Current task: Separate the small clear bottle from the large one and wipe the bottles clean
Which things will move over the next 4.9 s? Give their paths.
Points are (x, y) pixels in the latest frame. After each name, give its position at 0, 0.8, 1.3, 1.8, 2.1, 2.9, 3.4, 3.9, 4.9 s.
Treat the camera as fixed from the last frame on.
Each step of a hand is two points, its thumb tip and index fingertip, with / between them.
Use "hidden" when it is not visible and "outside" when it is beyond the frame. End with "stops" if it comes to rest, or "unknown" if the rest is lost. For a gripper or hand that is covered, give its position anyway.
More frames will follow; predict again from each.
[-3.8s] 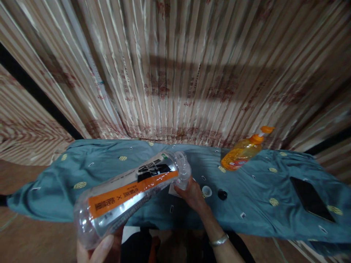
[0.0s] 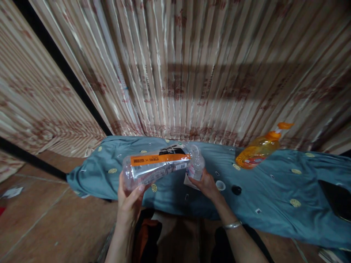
left hand: (144, 181)/(133, 165) (146, 185)/(130, 168) (145, 185)/(130, 168) (144, 185)/(131, 169) (145, 185)/(131, 169) (145, 186)/(129, 168) (146, 187)/(129, 167) (145, 189)/(128, 168) (145, 185)/(128, 166)

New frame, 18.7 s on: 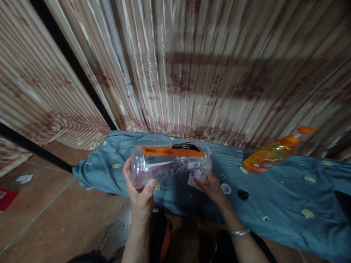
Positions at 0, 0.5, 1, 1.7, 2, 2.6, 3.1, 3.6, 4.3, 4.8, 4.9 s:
left hand: (152, 178)/(133, 158) (153, 177)/(133, 158) (153, 177)/(136, 157) (160, 178)/(139, 158) (162, 175)/(146, 159) (160, 176)/(145, 159) (160, 175)/(143, 155) (162, 175)/(143, 156) (161, 176)/(143, 156) (165, 174)/(144, 155) (165, 174)/(143, 154)

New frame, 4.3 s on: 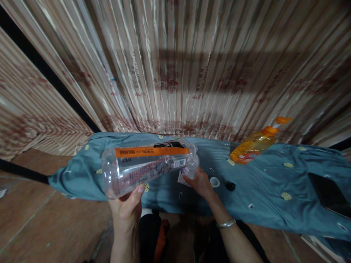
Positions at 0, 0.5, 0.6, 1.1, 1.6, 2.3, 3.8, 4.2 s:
left hand: (142, 180)/(123, 161) (145, 178)/(123, 159) (144, 179)/(121, 159) (144, 180)/(122, 159) (144, 179)/(126, 165) (141, 178)/(124, 160) (145, 179)/(125, 157) (150, 176)/(128, 156)

